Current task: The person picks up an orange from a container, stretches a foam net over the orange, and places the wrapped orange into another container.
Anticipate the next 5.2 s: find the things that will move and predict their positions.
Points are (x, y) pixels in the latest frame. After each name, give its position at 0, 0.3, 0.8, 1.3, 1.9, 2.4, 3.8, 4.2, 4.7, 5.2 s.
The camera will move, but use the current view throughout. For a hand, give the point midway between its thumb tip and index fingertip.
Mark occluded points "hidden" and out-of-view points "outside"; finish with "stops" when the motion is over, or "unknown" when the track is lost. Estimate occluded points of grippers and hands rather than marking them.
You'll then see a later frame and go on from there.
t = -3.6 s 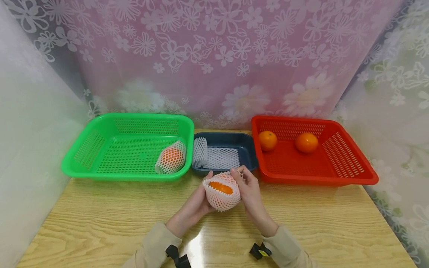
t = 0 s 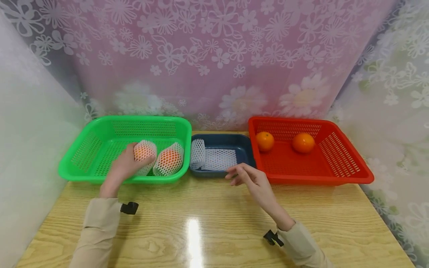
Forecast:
orange: (144, 153) (145, 157) (145, 157) (144, 157) (144, 157) (137, 159) stops
white foam net: (144, 156) (145, 160) (145, 159) (144, 160) (144, 160) (136, 161) stops
orange: (265, 141) (265, 141) (265, 141) (265, 141) (263, 140) (269, 134) (227, 156) (223, 167) (221, 189) (217, 195)
left hand: (150, 150) (151, 151) (151, 148) (149, 147) (150, 148) (142, 141) (225, 153) (229, 163) (228, 187) (225, 194)
right hand: (237, 171) (241, 167) (272, 133) (270, 126) (264, 141) (271, 135) (234, 155) (233, 167) (229, 187) (225, 195)

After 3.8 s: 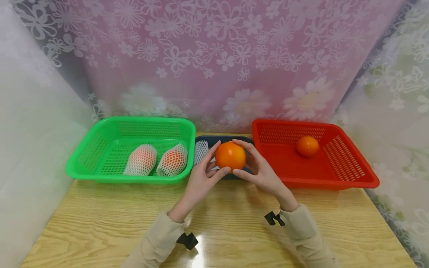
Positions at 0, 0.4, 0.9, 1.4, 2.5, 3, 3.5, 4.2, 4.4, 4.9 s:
orange: (231, 157) (227, 169) (225, 190) (221, 197) stops
white foam net: (223, 161) (223, 161) (223, 161) (223, 161) (223, 161) (221, 162) (220, 159) (226, 142) (226, 146) (220, 155)
left hand: (229, 155) (233, 165) (231, 188) (228, 196) (229, 193) (229, 193) (229, 193) (222, 173) (219, 167) (212, 159)
right hand: (238, 156) (237, 169) (233, 189) (228, 196) (227, 153) (228, 154) (236, 155) (239, 144) (238, 149) (230, 163)

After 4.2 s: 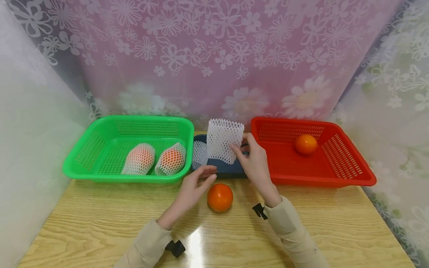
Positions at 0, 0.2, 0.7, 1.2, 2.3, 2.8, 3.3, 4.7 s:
white foam net: (224, 141) (224, 145) (218, 154) (225, 174) (221, 184) (221, 195) (220, 199) (220, 192)
left hand: (221, 172) (217, 166) (211, 158) (220, 162) (217, 173) (216, 181) (214, 185) unknown
right hand: (237, 143) (236, 148) (228, 162) (229, 168) (235, 174) (238, 185) (238, 189) (234, 176)

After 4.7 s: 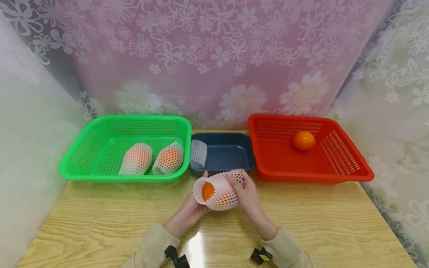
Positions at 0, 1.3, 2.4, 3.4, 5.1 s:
orange: (216, 192) (214, 196) (226, 176) (220, 187) hidden
white foam net: (219, 191) (214, 196) (225, 181) (220, 192) hidden
right hand: (232, 174) (212, 195) (229, 173) (225, 177) (259, 157)

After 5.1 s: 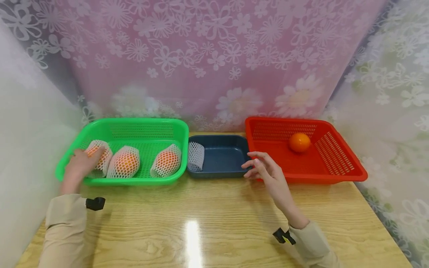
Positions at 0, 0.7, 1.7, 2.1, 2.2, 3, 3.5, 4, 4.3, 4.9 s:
orange: (300, 142) (300, 142) (298, 142) (299, 137) (297, 132) (249, 140) (227, 158) (218, 170) (215, 186) (213, 200)
right hand: (255, 158) (300, 125) (301, 141) (299, 135) (297, 131) (247, 139) (227, 154) (225, 167) (223, 183) (219, 198)

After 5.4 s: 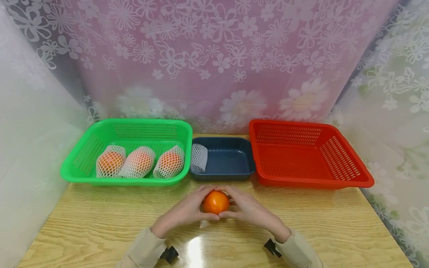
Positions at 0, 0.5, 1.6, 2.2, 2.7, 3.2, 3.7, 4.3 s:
white foam net: (199, 158) (199, 158) (199, 158) (206, 156) (214, 159) (210, 174) (210, 178) (215, 191)
left hand: (224, 201) (223, 201) (224, 203) (221, 186) (201, 165) (203, 173) (202, 171) (219, 178)
right hand: (222, 202) (221, 191) (205, 161) (218, 148) (229, 150) (227, 164) (225, 168) (222, 179)

